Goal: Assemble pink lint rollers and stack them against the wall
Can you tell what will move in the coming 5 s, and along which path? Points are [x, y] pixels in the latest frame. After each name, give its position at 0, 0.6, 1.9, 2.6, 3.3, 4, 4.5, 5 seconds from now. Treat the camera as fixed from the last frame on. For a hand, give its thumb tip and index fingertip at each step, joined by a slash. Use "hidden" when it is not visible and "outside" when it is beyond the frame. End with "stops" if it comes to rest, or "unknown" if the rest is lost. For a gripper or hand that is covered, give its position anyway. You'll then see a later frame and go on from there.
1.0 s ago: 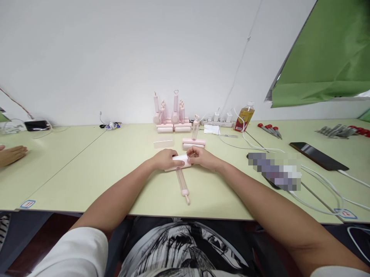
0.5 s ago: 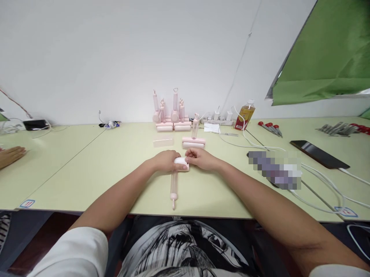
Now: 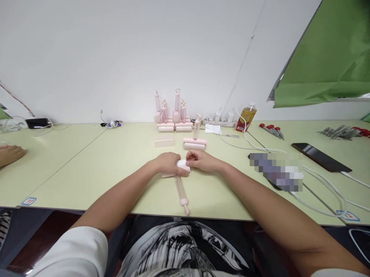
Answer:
white adhesive roll: [182, 164] [180, 163] [185, 161] [185, 153] [172, 147] [181, 144] [180, 144] [181, 147]
pink roller head frame: [172, 175] [171, 173] [178, 173] [183, 168] [187, 160] [187, 164] stops
clear tube handle: [180, 189] [175, 187] [181, 188] [186, 182] [197, 172] [200, 174] stops
pink handle cap with loop: [185, 205] [178, 203] [184, 203] [190, 197] [205, 184] [210, 186] stops
left hand: [189, 176]/[178, 167] [185, 173]/[181, 163] [193, 175]/[188, 164] [198, 162]/[185, 153] [177, 139]/[175, 139] [176, 140]/[169, 138] [175, 139]/[170, 140] [177, 142]/[170, 143]
right hand: [185, 165]/[187, 161] [184, 169]/[184, 161] [187, 164]/[190, 157] [185, 156]/[191, 152] [192, 153]/[192, 152] [188, 154]/[188, 142] [190, 152]/[186, 143] [192, 154]/[186, 148]

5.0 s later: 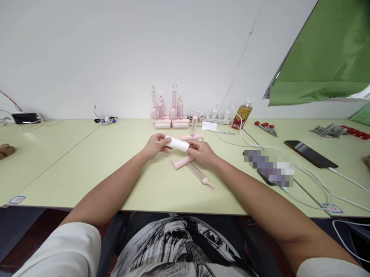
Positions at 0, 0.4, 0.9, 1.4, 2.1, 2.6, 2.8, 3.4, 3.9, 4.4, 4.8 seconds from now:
white adhesive roll: [177, 144] [177, 142] [174, 150] [173, 150] [140, 132] [145, 132] stops
round pink end cap: [166, 140] [165, 141] [163, 149] [162, 150] [161, 154] [161, 154] hidden hidden hidden hidden hidden
left hand: [173, 138]/[166, 139] [172, 138]/[164, 139] [172, 156]/[164, 154] [167, 157]/[164, 152] [139, 124]/[133, 124] [149, 129]/[147, 124] [179, 148]/[182, 150] [179, 163]/[173, 154] [170, 161]/[171, 149] [174, 155]/[170, 144] [169, 139]/[167, 129]
right hand: [188, 151]/[182, 145] [191, 147]/[186, 139] [190, 153]/[181, 150] [185, 155]/[182, 152] [183, 159]/[180, 142] [185, 163]/[180, 140] stops

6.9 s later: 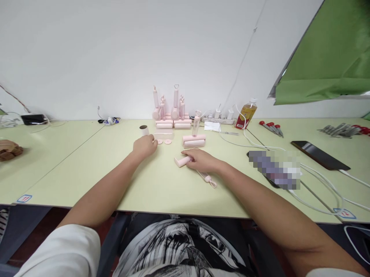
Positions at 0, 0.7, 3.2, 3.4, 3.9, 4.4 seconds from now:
pink roller head frame: [183, 161] [184, 161] [172, 153] [171, 156] [166, 140] [167, 141]
clear tube handle: [201, 174] [200, 174] [185, 163] stops
left hand: [156, 141]/[153, 142] [177, 150]/[175, 151] [172, 154]/[167, 156] [172, 158]/[166, 159] [163, 139]/[161, 141] [171, 141]/[165, 139]
right hand: [189, 163]/[180, 155] [188, 164]/[181, 159] [188, 167]/[178, 165] stops

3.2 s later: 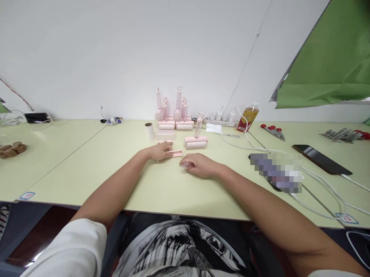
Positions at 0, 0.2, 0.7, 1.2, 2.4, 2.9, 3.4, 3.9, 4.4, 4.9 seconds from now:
pink roller head frame: [174, 154] [173, 157] [167, 141] stops
left hand: [174, 155]/[169, 157] [173, 159]/[168, 160] [165, 140]/[163, 142] [172, 142]/[167, 140] [177, 156]/[170, 145] [177, 155]/[171, 148] [173, 149]/[170, 148] [171, 144]/[167, 148] [171, 144]/[170, 144] [164, 146]/[161, 144]

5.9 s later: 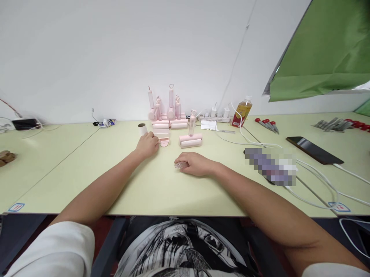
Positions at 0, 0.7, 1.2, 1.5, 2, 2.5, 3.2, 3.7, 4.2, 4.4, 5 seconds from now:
clear tube handle: [179, 165] [179, 165] [181, 159] [174, 151] [177, 159] [173, 159] [170, 156] [172, 159] [181, 162] [179, 162] [138, 135]
pink handle cap with loop: hidden hidden hidden [186, 153] [184, 155] [182, 158] [180, 155] [180, 150] [180, 150] [177, 150] [136, 128]
left hand: [158, 144]/[158, 143] [170, 152]/[168, 144] [183, 160]/[181, 156] [168, 151]/[167, 150] [182, 163]/[179, 161] [178, 166]/[179, 154] [166, 160]/[171, 152] [177, 157]/[176, 145] [188, 166]/[187, 147] [185, 164]/[183, 146] [145, 134]/[137, 127]
right hand: [184, 169]/[175, 166] [184, 169]/[174, 165] [183, 165]/[179, 164] [183, 157]/[187, 160] [178, 158]/[188, 165] [179, 156]/[189, 164] [179, 158]/[189, 162] [180, 151]/[191, 159] [180, 153]/[193, 158] [181, 152]/[194, 156] [182, 149]/[192, 155]

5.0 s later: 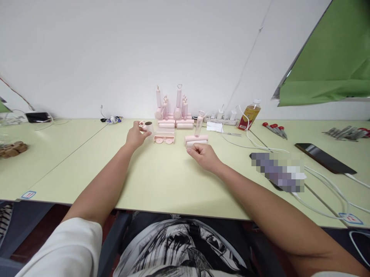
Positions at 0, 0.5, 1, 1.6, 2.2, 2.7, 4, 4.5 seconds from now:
pink lint roller with clear handle: [197, 135] [197, 135] [196, 135] [178, 139] [147, 127] [160, 131] [197, 167] [194, 169]
translucent roller cover: [197, 143] [194, 145] [195, 143] [189, 147] [185, 135] stops
white adhesive roll: hidden hidden hidden hidden [160, 127] [171, 136] [191, 152] [183, 148]
left hand: [150, 133]/[143, 125] [154, 133]/[146, 126] [163, 136]/[154, 138] [184, 138]/[184, 143] [147, 120]/[150, 127] [167, 130]/[166, 130] [196, 157]/[192, 156] [184, 155]/[184, 143]
right hand: [188, 149]/[197, 156] [199, 141]/[204, 146] [199, 147]/[202, 138] [187, 150]/[187, 140] [190, 139]/[187, 130] [187, 131]/[182, 136] [195, 154]/[202, 147] [195, 153]/[193, 142]

